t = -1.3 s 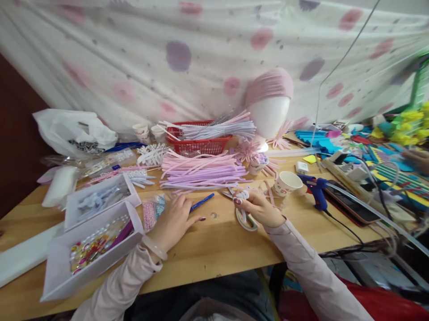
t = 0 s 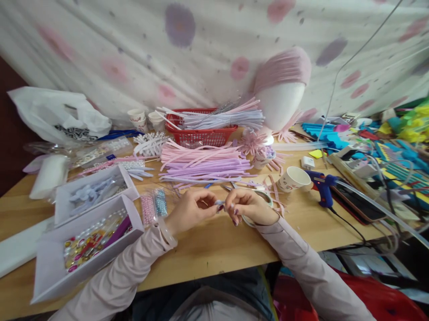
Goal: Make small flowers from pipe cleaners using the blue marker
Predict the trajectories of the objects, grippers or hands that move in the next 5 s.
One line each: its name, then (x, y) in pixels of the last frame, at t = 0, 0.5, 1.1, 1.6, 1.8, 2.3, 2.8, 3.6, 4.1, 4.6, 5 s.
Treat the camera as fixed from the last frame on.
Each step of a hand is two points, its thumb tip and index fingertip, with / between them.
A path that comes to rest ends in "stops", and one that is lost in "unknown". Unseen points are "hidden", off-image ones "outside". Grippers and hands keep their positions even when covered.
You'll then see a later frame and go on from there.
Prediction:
pale blue coiled pipe cleaner: (220, 205) (220, 206) (218, 204) (219, 204) (220, 203) (219, 204) (220, 205) (223, 212) stops
left hand: (220, 207)/(217, 207) (224, 209)/(219, 209) (220, 204)/(217, 205) (221, 200)/(218, 204) (221, 201)/(217, 203) (221, 206)/(218, 207) (222, 207)/(221, 198) (219, 212)/(227, 207) (221, 213)/(225, 207) stops
right hand: (232, 210)/(227, 211) (232, 219)/(222, 215) (223, 207)/(225, 209) (224, 209)/(230, 214) (226, 207)/(230, 213) (227, 210)/(231, 215) (228, 212)/(229, 215) (226, 213)/(227, 219) (226, 218)/(227, 223) (227, 213)/(227, 211) (224, 214)/(219, 211)

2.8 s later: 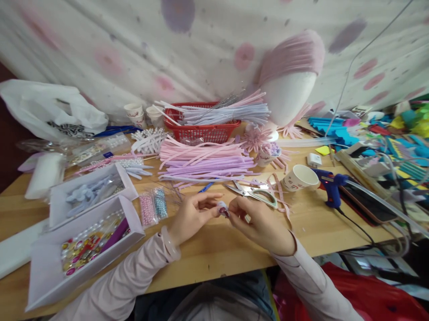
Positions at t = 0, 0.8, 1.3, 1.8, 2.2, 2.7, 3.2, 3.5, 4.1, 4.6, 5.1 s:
pale blue coiled pipe cleaner: (222, 207) (225, 214) (224, 215) (226, 214) (226, 216) (227, 218) (229, 221) (226, 221) (224, 219) (223, 219) (220, 222)
left hand: (224, 209)/(223, 199) (221, 214)/(229, 208) (223, 216)/(227, 209) (224, 217)/(227, 210) (223, 219)/(227, 212) (228, 218)/(225, 212) (225, 221)/(227, 221) (222, 222)/(221, 222) (222, 220)/(217, 219) (224, 222)/(220, 220) (218, 225)/(214, 226)
right hand: (231, 214)/(231, 217) (228, 216)/(230, 222) (229, 220)/(230, 226) (229, 215)/(230, 213) (227, 216)/(220, 213) (230, 213)/(229, 226) (231, 215)/(232, 222) (228, 213)/(234, 224) (237, 211)/(240, 226) (229, 219)/(221, 221) (229, 224)/(225, 234)

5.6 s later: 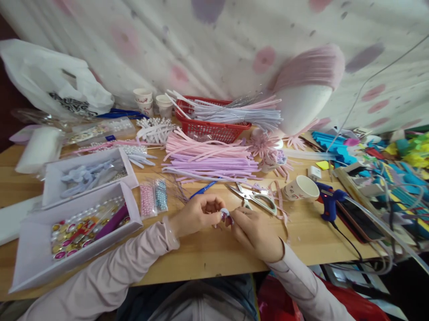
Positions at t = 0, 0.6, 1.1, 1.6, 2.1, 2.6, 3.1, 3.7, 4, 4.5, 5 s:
pale blue coiled pipe cleaner: (225, 212) (218, 196) (216, 200) (221, 197) stops
left hand: (227, 217)/(224, 213) (213, 199)/(219, 199) (221, 200)/(218, 205) (216, 201)/(223, 195) (213, 197)/(222, 191) (214, 196)/(224, 192) (215, 198)/(222, 196) (218, 200)/(215, 206) (217, 201)/(216, 205) (218, 195)/(215, 201) (216, 191)/(216, 198)
right hand: (234, 218)/(234, 231) (225, 202)/(226, 212) (225, 206)/(227, 214) (227, 200)/(233, 210) (221, 200)/(222, 196) (224, 200)/(219, 201) (221, 198)/(221, 206) (220, 199)/(223, 208) (222, 199)/(223, 209) (223, 201)/(219, 204) (224, 199)/(221, 208)

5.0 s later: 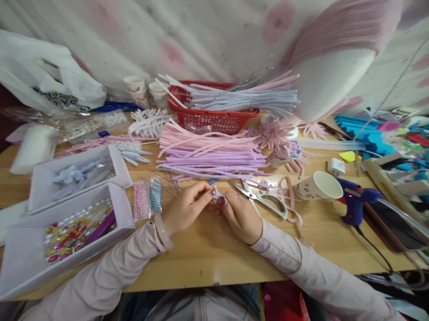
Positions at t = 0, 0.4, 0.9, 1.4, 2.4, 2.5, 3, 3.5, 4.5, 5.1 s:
pale blue coiled pipe cleaner: (218, 196) (218, 201) (218, 205) (218, 202) (220, 194) (220, 195) (223, 200) (223, 200) (224, 200) (218, 192)
left hand: (213, 193)/(214, 200) (213, 199)/(212, 208) (215, 200)/(212, 211) (214, 193)/(215, 200) (219, 200)/(218, 207) (217, 201)/(217, 208) (220, 203)/(217, 207) (223, 207)/(222, 208) (219, 194)/(218, 207) (219, 201)/(213, 197)
right hand: (223, 201)/(220, 211) (221, 206)/(222, 217) (220, 211)/(221, 218) (220, 207)/(220, 218) (223, 206)/(225, 218) (223, 206)/(227, 219) (224, 196)/(220, 198) (223, 192)/(226, 205) (229, 200)/(220, 191) (228, 199)/(221, 197)

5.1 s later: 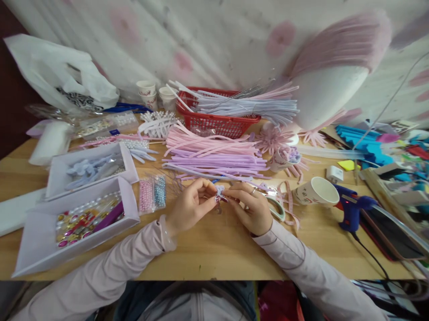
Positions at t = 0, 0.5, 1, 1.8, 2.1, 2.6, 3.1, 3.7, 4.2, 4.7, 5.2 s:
pale blue coiled pipe cleaner: (220, 190) (219, 193) (220, 193) (215, 201) (217, 196) (223, 197) (223, 194) (226, 194) (225, 197) (221, 194) (226, 198)
left hand: (220, 198)/(215, 195) (220, 201)/(216, 195) (220, 199)/(219, 188) (224, 193)/(221, 199) (219, 192)/(217, 198) (218, 193)/(220, 194) (221, 189)/(221, 190) (222, 195)/(226, 189) (224, 197)/(223, 191) (220, 193)/(217, 185) (220, 200)/(221, 196)
right hand: (228, 198)/(222, 194) (229, 198)/(221, 196) (229, 200)/(221, 197) (224, 205)/(216, 205) (222, 204)/(216, 203) (227, 199)/(229, 206) (227, 192)/(228, 199) (227, 202)/(224, 203) (228, 207)/(221, 207) (227, 199)/(227, 211) (230, 191)/(232, 205)

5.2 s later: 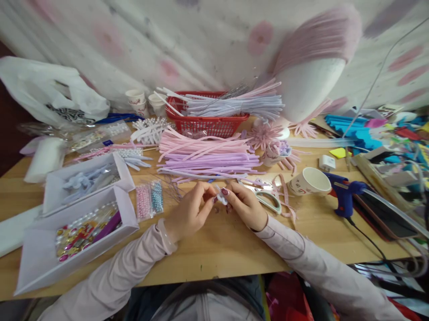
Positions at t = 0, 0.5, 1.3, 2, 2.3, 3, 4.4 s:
left hand: (215, 199)/(215, 195) (215, 201)/(222, 198) (217, 200)/(219, 193) (220, 204)/(217, 207) (222, 198)/(220, 202) (220, 198)/(215, 206) (222, 200)/(220, 210)
right hand: (223, 189)/(227, 203) (223, 192)/(226, 205) (222, 190)/(222, 205) (221, 204)/(228, 212) (224, 199)/(229, 212) (221, 194)/(225, 209) (226, 192)/(226, 205)

